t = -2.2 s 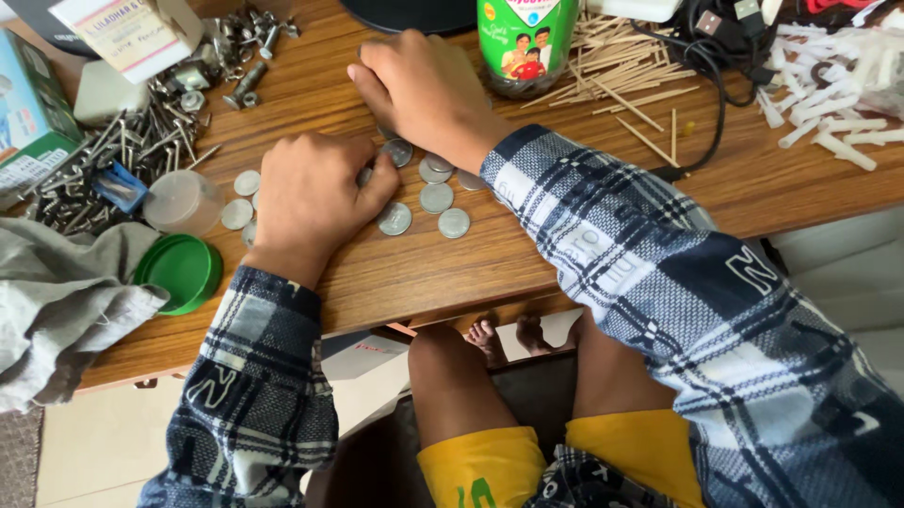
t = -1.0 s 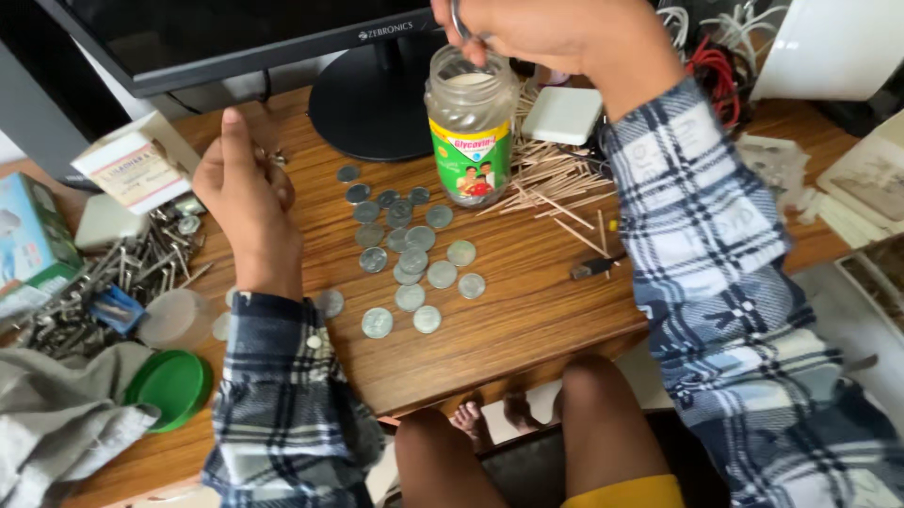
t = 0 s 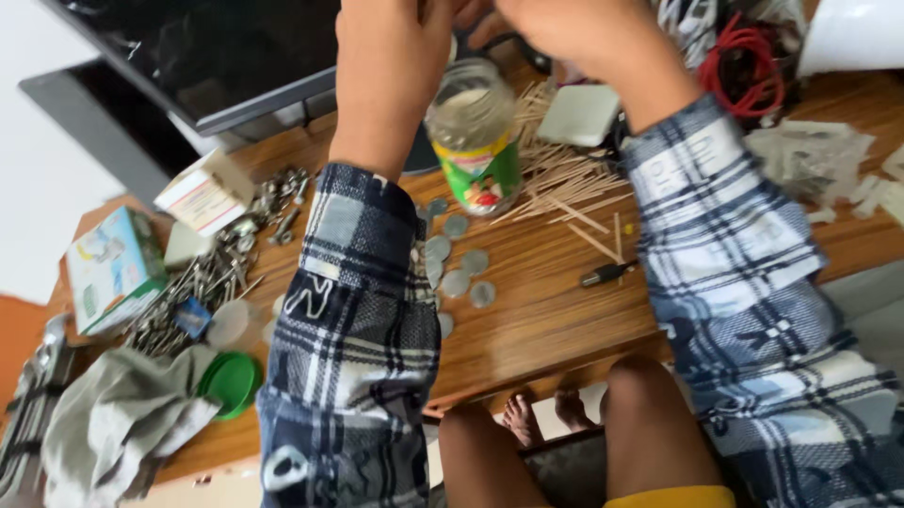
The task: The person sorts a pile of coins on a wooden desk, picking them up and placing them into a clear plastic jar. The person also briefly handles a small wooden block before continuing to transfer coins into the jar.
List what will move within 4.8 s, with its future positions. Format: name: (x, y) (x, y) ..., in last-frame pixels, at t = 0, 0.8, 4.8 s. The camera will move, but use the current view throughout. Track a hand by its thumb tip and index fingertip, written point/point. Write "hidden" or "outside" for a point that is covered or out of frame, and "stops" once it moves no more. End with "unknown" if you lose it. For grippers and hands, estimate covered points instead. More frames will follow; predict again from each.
silver coin: (451, 49) (441, 65) (306, 101)
left hand: outside/(424, 0) (439, 8)/(423, 10) (276, 61)/(286, 78)
right hand: outside/(483, 7) outside unknown

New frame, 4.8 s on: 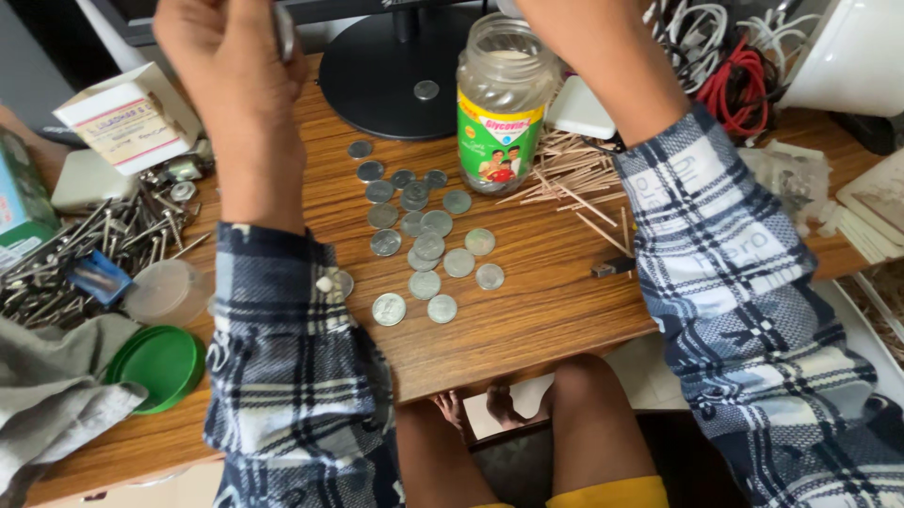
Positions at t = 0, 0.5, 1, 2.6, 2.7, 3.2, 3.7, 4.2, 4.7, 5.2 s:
silver coin: (284, 31) (399, 14) hidden hidden hidden hidden hidden hidden hidden hidden
small silver coin: (425, 89) (425, 89) (425, 89) (425, 89) (425, 89) (409, 66) (411, 89) (413, 113) outside hidden
left hand: outside outside outside outside/(430, 10) (431, 14)/(409, 28) (425, 78)/(402, 48) (425, 83)/(397, 77) (418, 148)/(411, 108) (468, 22)/(453, 19) (357, 161)/(355, 130)

